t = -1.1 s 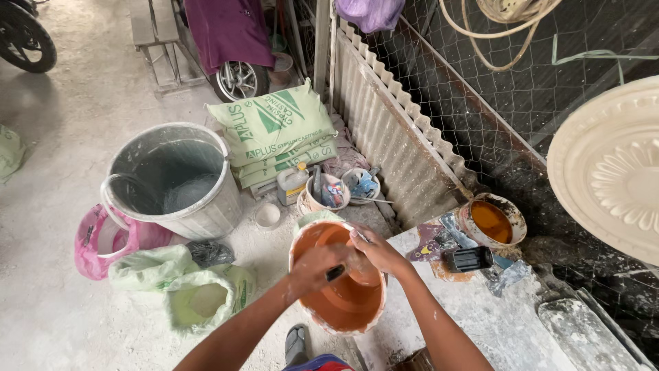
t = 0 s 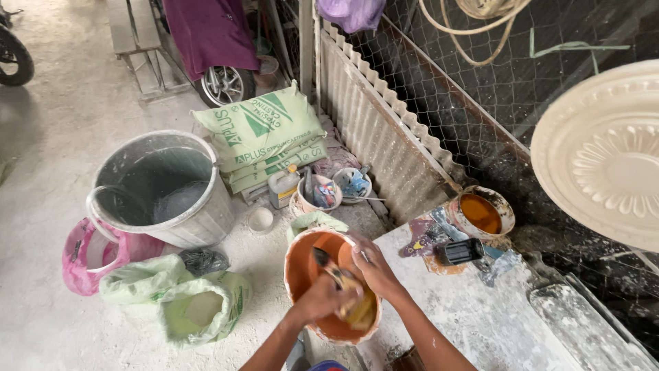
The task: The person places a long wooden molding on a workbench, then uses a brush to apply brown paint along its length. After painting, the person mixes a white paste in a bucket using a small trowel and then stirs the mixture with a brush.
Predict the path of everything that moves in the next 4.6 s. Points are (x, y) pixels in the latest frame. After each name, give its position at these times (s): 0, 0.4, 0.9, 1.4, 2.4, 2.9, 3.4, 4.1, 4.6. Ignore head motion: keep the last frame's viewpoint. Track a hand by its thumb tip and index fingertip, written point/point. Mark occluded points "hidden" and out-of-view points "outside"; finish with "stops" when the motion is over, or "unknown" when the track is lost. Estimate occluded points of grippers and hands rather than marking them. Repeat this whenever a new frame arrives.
orange plastic bucket: (332, 285) (373, 290) (447, 325) (541, 359) (539, 359) outside outside outside (440, 320)
paintbrush with yellow band: (344, 282) (330, 258) (395, 215) (518, 211) (542, 224) stops
left hand: (356, 291)/(355, 284) (340, 256)/(326, 253) (397, 223)/(392, 215) (514, 221)/(515, 221) (464, 264)/(469, 242) (446, 255)/(451, 237) (478, 305)/(477, 305) (453, 303)/(453, 301) (405, 234)/(407, 238)
right hand: (356, 246)/(349, 233) (417, 283)/(423, 267) (502, 361)/(488, 355) outside outside outside outside outside (446, 370)/(450, 363)

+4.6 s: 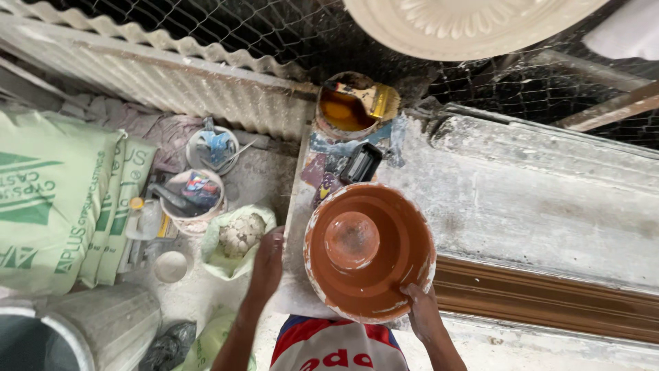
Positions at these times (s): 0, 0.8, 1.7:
orange plastic bucket: (370, 253) (331, 254) outside
left hand: (278, 241)/(285, 232) (290, 246)/(273, 227) (597, 351)/(585, 319)
right hand: (404, 290)/(402, 275) (376, 273)/(376, 266) outside

